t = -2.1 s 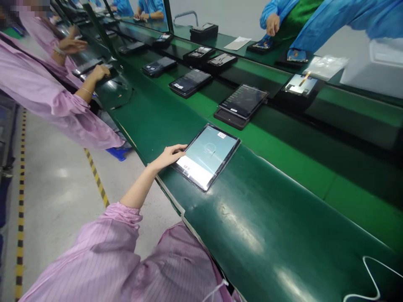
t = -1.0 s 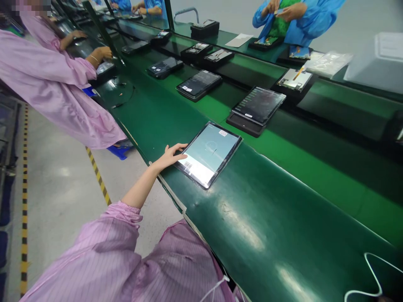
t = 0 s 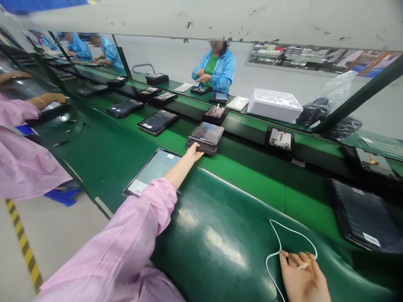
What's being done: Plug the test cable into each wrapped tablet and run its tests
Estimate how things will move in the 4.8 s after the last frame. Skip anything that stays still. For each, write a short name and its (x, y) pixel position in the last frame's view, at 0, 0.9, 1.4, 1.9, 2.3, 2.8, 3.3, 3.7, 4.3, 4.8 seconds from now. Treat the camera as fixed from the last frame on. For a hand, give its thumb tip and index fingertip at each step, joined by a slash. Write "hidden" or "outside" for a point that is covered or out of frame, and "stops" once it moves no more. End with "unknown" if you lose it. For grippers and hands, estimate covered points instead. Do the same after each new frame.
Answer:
plastic-wrapped black tablet: (207, 134) (203, 204) (203, 220) (214, 232) (205, 254) (204, 252) (206, 254) (208, 256) (207, 257) (204, 252)
black tablet tray: (203, 146) (196, 251) (192, 278) (186, 288) hidden hidden hidden hidden hidden hidden
white test cable with yellow plug: (278, 239) (266, 283) (251, 257) (239, 278) (237, 280) (246, 275) (254, 271) (260, 267) outside (297, 271)
left hand: (198, 138)/(199, 140) (181, 261)/(178, 247) (170, 297)/(172, 296) (170, 298)/outside outside outside outside/(180, 240) outside/(177, 250) outside/(176, 244) outside/(173, 238)
right hand: (308, 256)/(309, 259) (257, 192)/(258, 182) (222, 183)/(220, 189) (234, 199)/(233, 206) (221, 207)/(224, 214) unknown

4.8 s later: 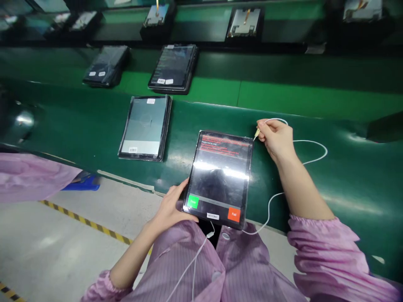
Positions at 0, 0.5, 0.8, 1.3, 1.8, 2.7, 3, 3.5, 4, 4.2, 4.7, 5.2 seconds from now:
plastic-wrapped black tablet: (219, 178) (219, 182) (220, 183) (221, 179) (220, 178) (219, 181) (219, 181) (219, 181) (219, 181) (219, 179) (224, 185) (261, 190)
plastic-wrapped black tablet with several labels: (173, 67) (173, 67) (173, 67) (173, 67) (173, 67) (214, 71) (219, 67) (225, 65) (185, 113) (148, 147) (143, 172) (190, 156)
white test cable with yellow plug: (315, 158) (314, 156) (309, 153) (310, 154) (284, 185) hidden hidden hidden hidden (282, 179) (282, 179) hidden
left hand: (198, 220)/(188, 178) (212, 223)/(188, 178) (209, 220)/(187, 180) (210, 220)/(186, 179) (192, 200)/(181, 175) (203, 84)/(207, 85) (208, 73)/(210, 79) (210, 74)/(211, 73) (160, 135)/(161, 129) (124, 182)/(122, 159) (126, 205)/(125, 182) (173, 181)/(173, 179)
right hand: (255, 120)/(258, 125) (253, 121)/(255, 126) (246, 126)/(248, 130) (249, 130)/(251, 132) (208, 264)/(197, 268) unknown

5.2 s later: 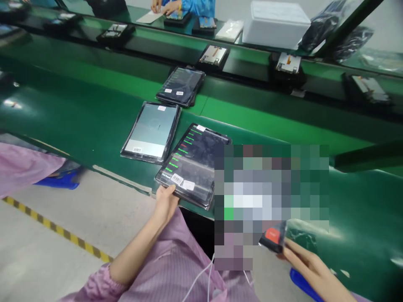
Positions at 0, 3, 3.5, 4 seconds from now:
plastic-wrapped black tablet: (253, 201) (298, 107) (291, 111) (291, 111)
plastic-wrapped black tablet with several labels: (194, 163) (207, 164) stops
left hand: (175, 184)/(173, 183) (286, 144)/(294, 116) (190, 171)/(192, 162) (196, 179)/(202, 167)
right hand: (285, 247)/(280, 242) (306, 212)/(296, 212) unknown

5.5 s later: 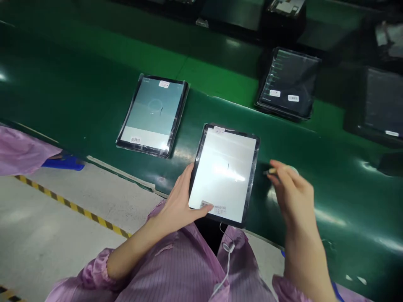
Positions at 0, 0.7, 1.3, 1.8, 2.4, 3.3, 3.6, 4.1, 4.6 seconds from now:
white test cable with yellow plug: (286, 169) (271, 127) (284, 131) (282, 132) stops
left hand: (209, 204)/(192, 162) (209, 218)/(189, 173) (211, 219)/(189, 176) (210, 217)/(190, 174) (212, 214)/(192, 170) (193, 181)/(189, 166) (193, 180)/(190, 166) (208, 190)/(191, 164) (196, 199)/(190, 167)
right hand: (274, 167)/(270, 168) (264, 113)/(262, 127) (259, 125)/(258, 132) unknown

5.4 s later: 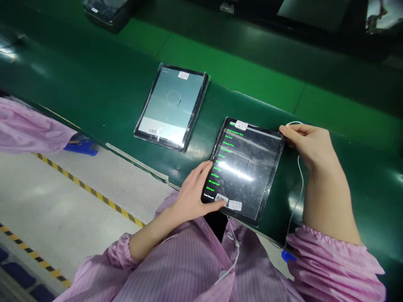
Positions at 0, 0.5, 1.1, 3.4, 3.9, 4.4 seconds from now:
plastic-wrapped black tablet with several labels: (243, 170) (244, 170) (243, 172) (243, 175) (243, 148) (241, 173)
white test cable with yellow plug: (301, 176) (296, 124) (303, 191) hidden hidden (295, 171)
left hand: (226, 203)/(213, 160) (227, 172)/(222, 149) (209, 175)/(212, 155) (213, 178)/(215, 157) (216, 172)/(217, 152) (211, 172)/(215, 154)
right hand: (271, 125)/(281, 133) (278, 126)/(279, 133) (240, 259)/(231, 260) unknown

